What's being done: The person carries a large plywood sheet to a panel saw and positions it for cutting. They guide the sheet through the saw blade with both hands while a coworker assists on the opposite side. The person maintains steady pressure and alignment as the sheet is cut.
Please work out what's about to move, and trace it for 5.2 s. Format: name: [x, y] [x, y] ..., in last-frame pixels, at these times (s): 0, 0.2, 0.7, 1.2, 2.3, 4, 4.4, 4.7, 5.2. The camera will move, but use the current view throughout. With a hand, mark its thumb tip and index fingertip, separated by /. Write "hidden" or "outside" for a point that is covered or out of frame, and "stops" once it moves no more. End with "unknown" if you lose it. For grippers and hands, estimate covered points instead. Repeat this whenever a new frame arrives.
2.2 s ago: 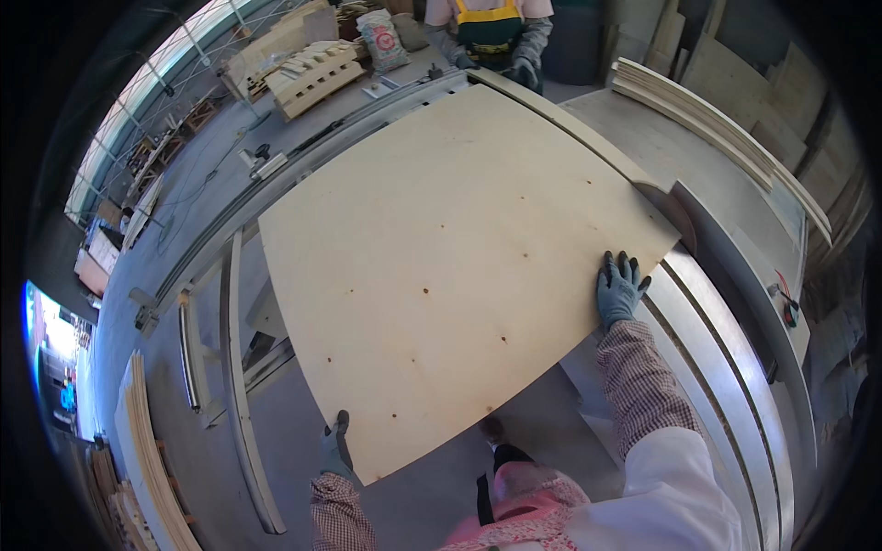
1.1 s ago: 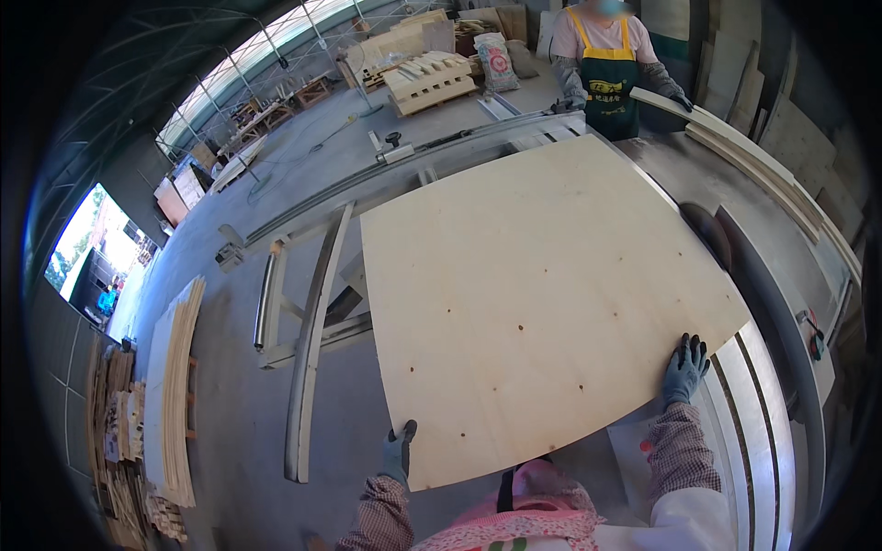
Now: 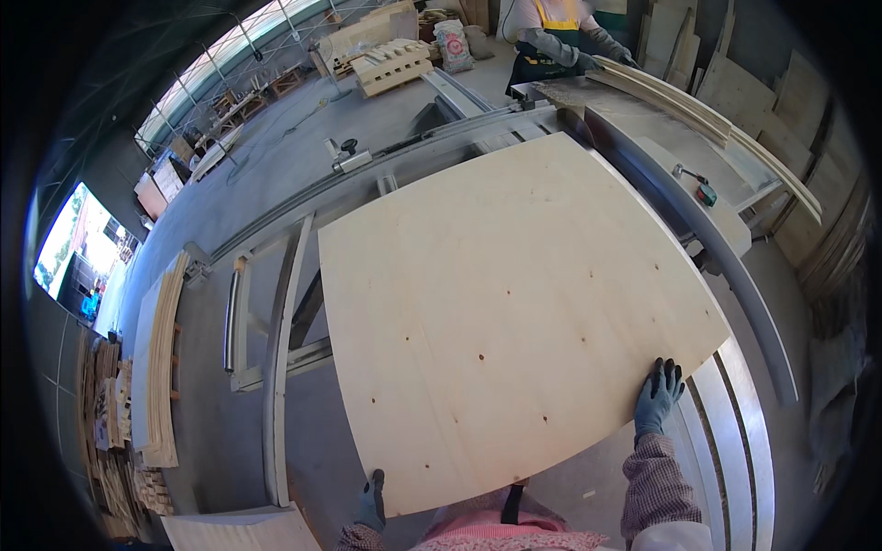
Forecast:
large plywood sheet: [513, 314] [512, 316] [500, 317] [513, 293] [524, 269] [535, 275] [539, 277] [545, 281] [546, 286]
left hand: [378, 471]/[385, 472] [378, 472]/[388, 472] [382, 471]/[394, 473] [388, 443]/[401, 448] [406, 425]/[419, 431] [402, 413]/[411, 416] [395, 418]/[405, 417] stops
right hand: [650, 380]/[661, 360] [652, 381]/[663, 361] [660, 376]/[671, 359] [668, 357]/[679, 341] [664, 326]/[667, 310] [648, 322]/[652, 309] [643, 328]/[649, 314] stops

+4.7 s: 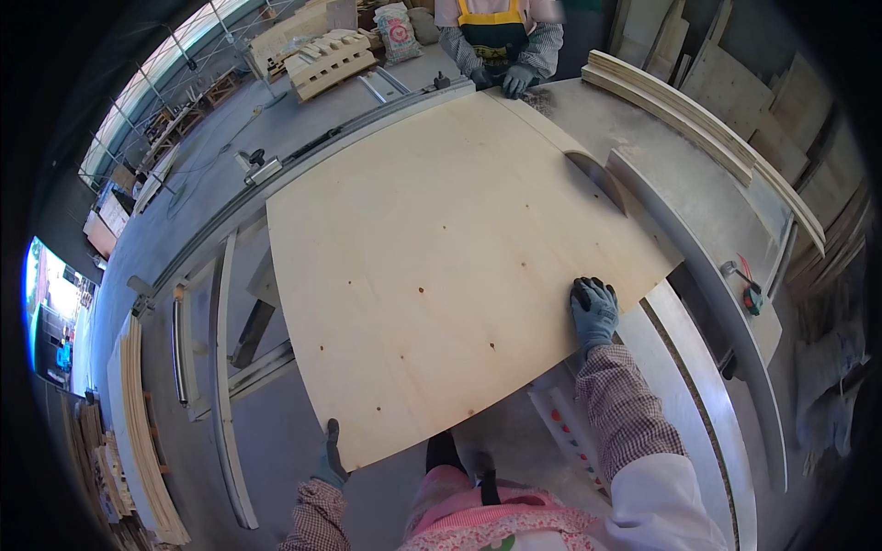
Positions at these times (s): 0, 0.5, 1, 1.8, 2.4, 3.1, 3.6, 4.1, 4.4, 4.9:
large plywood sheet: [458, 262] [458, 267] [432, 280] [429, 302] [430, 301] [435, 295] [435, 294] [439, 265] [452, 253] [453, 248]
left hand: [332, 422]/[346, 421] [333, 426]/[350, 419] [338, 431]/[353, 427] [350, 451]/[356, 445] [355, 461]/[362, 457] unknown
right hand: [574, 297]/[579, 281] [577, 299]/[582, 281] [577, 302]/[586, 284] [579, 323]/[586, 303] [586, 337]/[591, 315] [597, 347]/[600, 323] [598, 354]/[598, 326] [599, 339]/[601, 310] [613, 316]/[614, 289] [566, 320]/[574, 295]

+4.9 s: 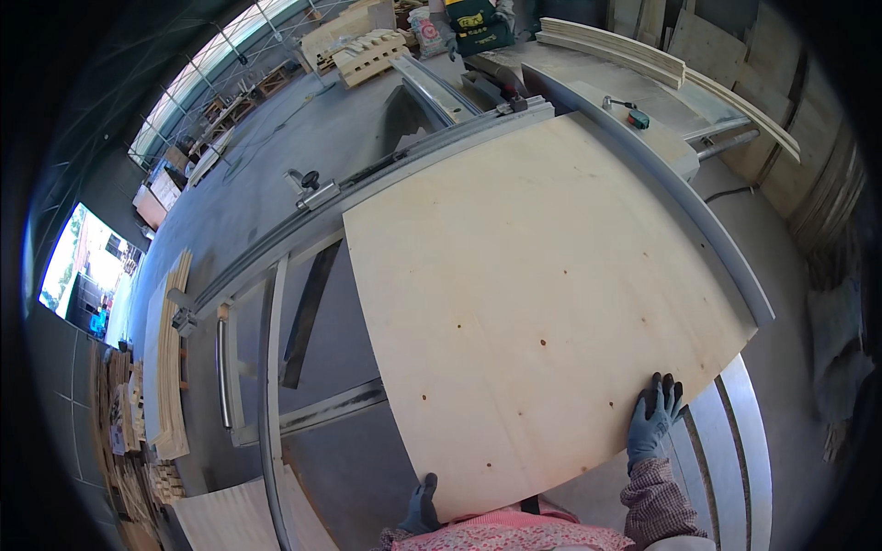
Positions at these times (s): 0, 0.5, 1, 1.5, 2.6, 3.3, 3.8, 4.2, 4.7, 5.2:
large plywood sheet: [540, 310] [547, 308] [547, 307] [536, 318] [549, 320] [533, 331] [533, 330] [524, 349] [517, 383] [519, 383]
left hand: [429, 474]/[440, 473] [426, 467]/[444, 466] [432, 463]/[444, 462] [436, 463]/[447, 457] [426, 460]/[434, 452] [422, 458]/[433, 449] [429, 455]/[446, 449] [426, 478]/[442, 475] [434, 508]/[437, 495] [445, 511]/[448, 505]
right hand: [644, 401]/[658, 376] [639, 395]/[652, 372] [639, 386]/[653, 365] [645, 383]/[659, 361] [632, 385]/[646, 365] [631, 384]/[645, 366] [632, 383]/[649, 362] [626, 414]/[643, 393] unknown

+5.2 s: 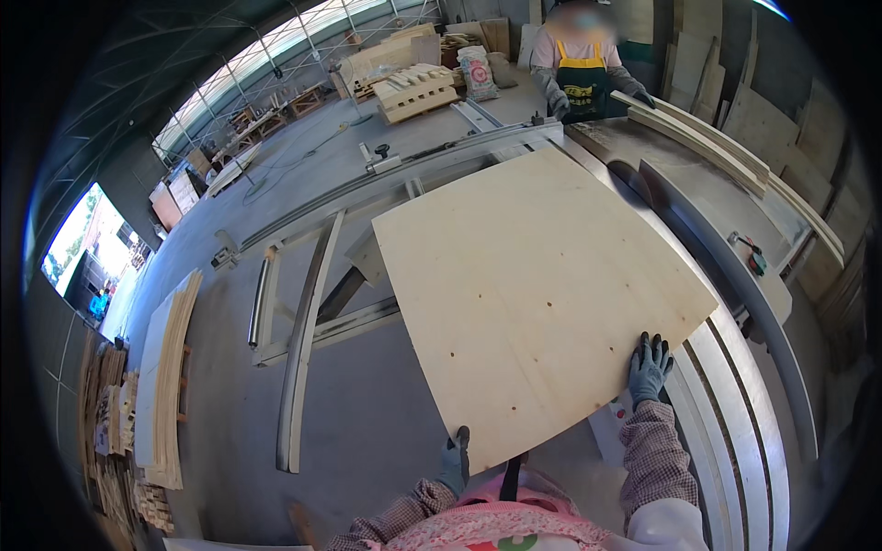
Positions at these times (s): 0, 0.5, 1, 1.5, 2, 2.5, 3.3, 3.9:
large plywood sheet: [540, 296] [537, 295] [536, 298] [545, 285] [561, 262] [570, 244] [574, 246] [566, 247]
right hand: [637, 355]/[647, 335] [649, 357]/[658, 337] [651, 364]/[659, 342] [654, 349]/[662, 330] [661, 318]/[671, 304] [649, 315]/[655, 296] [626, 316]/[629, 301] [627, 315]/[631, 300]

